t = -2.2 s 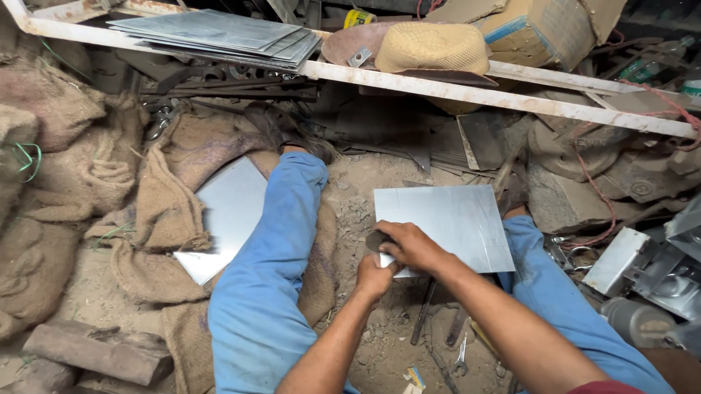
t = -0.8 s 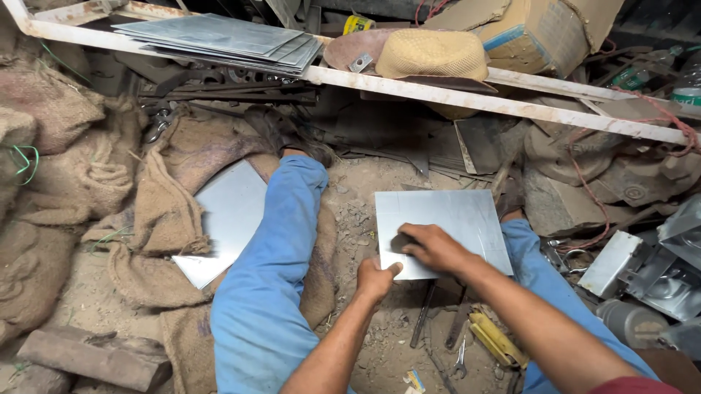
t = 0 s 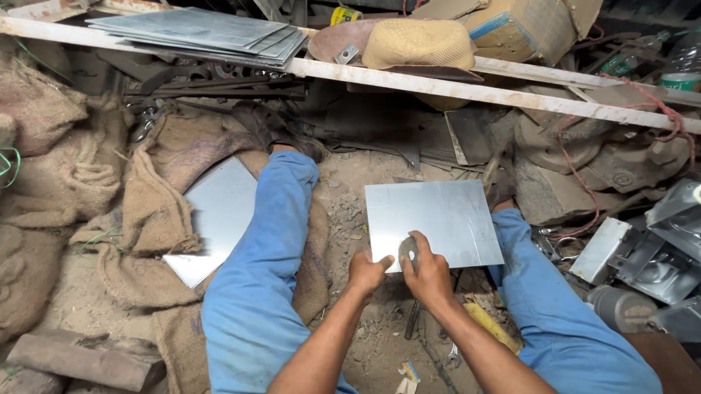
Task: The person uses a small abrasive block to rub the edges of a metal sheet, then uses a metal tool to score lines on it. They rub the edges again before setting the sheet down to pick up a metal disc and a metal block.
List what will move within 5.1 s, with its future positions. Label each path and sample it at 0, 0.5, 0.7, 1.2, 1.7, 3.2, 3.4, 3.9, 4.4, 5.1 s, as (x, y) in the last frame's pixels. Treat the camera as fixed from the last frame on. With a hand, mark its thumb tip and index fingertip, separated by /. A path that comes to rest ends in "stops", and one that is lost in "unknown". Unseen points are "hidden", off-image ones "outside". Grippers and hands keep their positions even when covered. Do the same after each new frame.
rectangular galvanized metal sheet: (432, 225) (432, 224) (433, 225) (442, 228) (444, 233) (423, 232) (427, 234) (427, 234) (427, 236) (421, 237)
round metal disc with center hole: (409, 252) (426, 315) (439, 323) (444, 317) (464, 315) (476, 342) (462, 355) (463, 344) (449, 345) (452, 338)
small square metal template: (383, 260) (383, 259) (387, 261) (399, 272) (357, 273) hidden hidden hidden hidden hidden
left hand: (391, 258)/(390, 256) (390, 256)/(390, 255) (384, 259)/(381, 262) (394, 282)/(394, 258) (358, 276)/(363, 270) (415, 284)/(414, 297) (381, 259)/(383, 267) (384, 263)/(386, 267) (406, 291)/(402, 299) (395, 289)/(393, 295)
right hand: (403, 256)/(414, 229) (419, 320)/(425, 290) (429, 311)/(429, 303) (441, 281)/(429, 285) (460, 264)/(463, 281) (446, 308)/(457, 273) (428, 321)/(435, 283) (447, 318)/(446, 324) (442, 299)/(424, 318) (448, 293)/(440, 310)

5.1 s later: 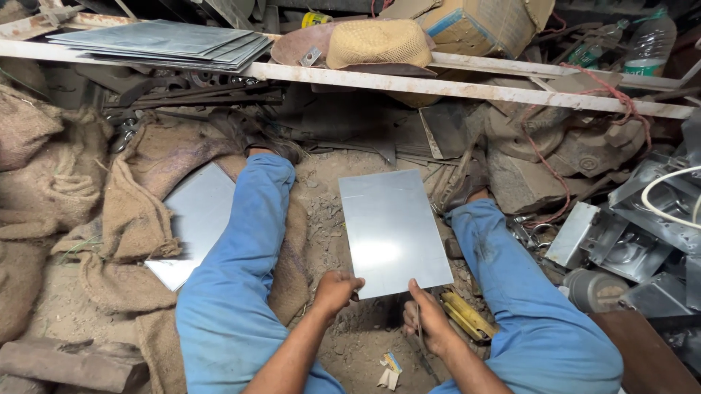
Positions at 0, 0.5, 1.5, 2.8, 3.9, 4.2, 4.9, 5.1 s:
rectangular galvanized metal sheet: (394, 231) (397, 236) (96, 48) (225, 42) stops
round metal disc with center hole: (419, 326) (430, 316) (77, 122) (369, 281) (389, 276) (388, 275) (391, 271) (395, 273)
left hand: (362, 281)/(361, 287) (331, 254)/(341, 262) (331, 252)/(328, 240) (362, 281)/(363, 291) (379, 271)/(381, 282) (379, 270)/(381, 282) (382, 265)/(384, 276) (385, 267)/(388, 278)
right hand: (414, 282)/(408, 300) (420, 272)/(412, 288) (69, 62)/(58, 96) (365, 241)/(367, 236) (596, 338)/(607, 324) (603, 346)/(616, 323) outside/(697, 359) outside/(685, 355)

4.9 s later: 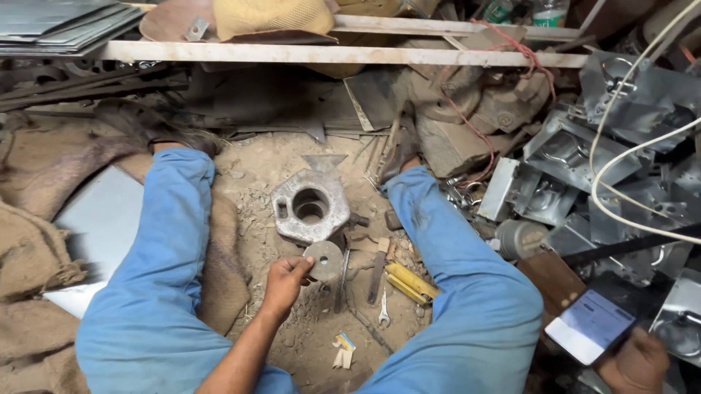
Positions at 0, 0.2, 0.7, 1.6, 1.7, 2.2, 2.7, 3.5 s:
black smartphone: (595, 321) (586, 322) (585, 319) (587, 318) (602, 313) (563, 297) hidden hidden
right hand: (617, 326)/(598, 295) (623, 321)/(588, 294) (612, 313)/(583, 291) (633, 303)/(584, 286) (647, 299)/(591, 285) (549, 310)/(569, 274) (527, 304)/(528, 275) (520, 298)/(528, 285)

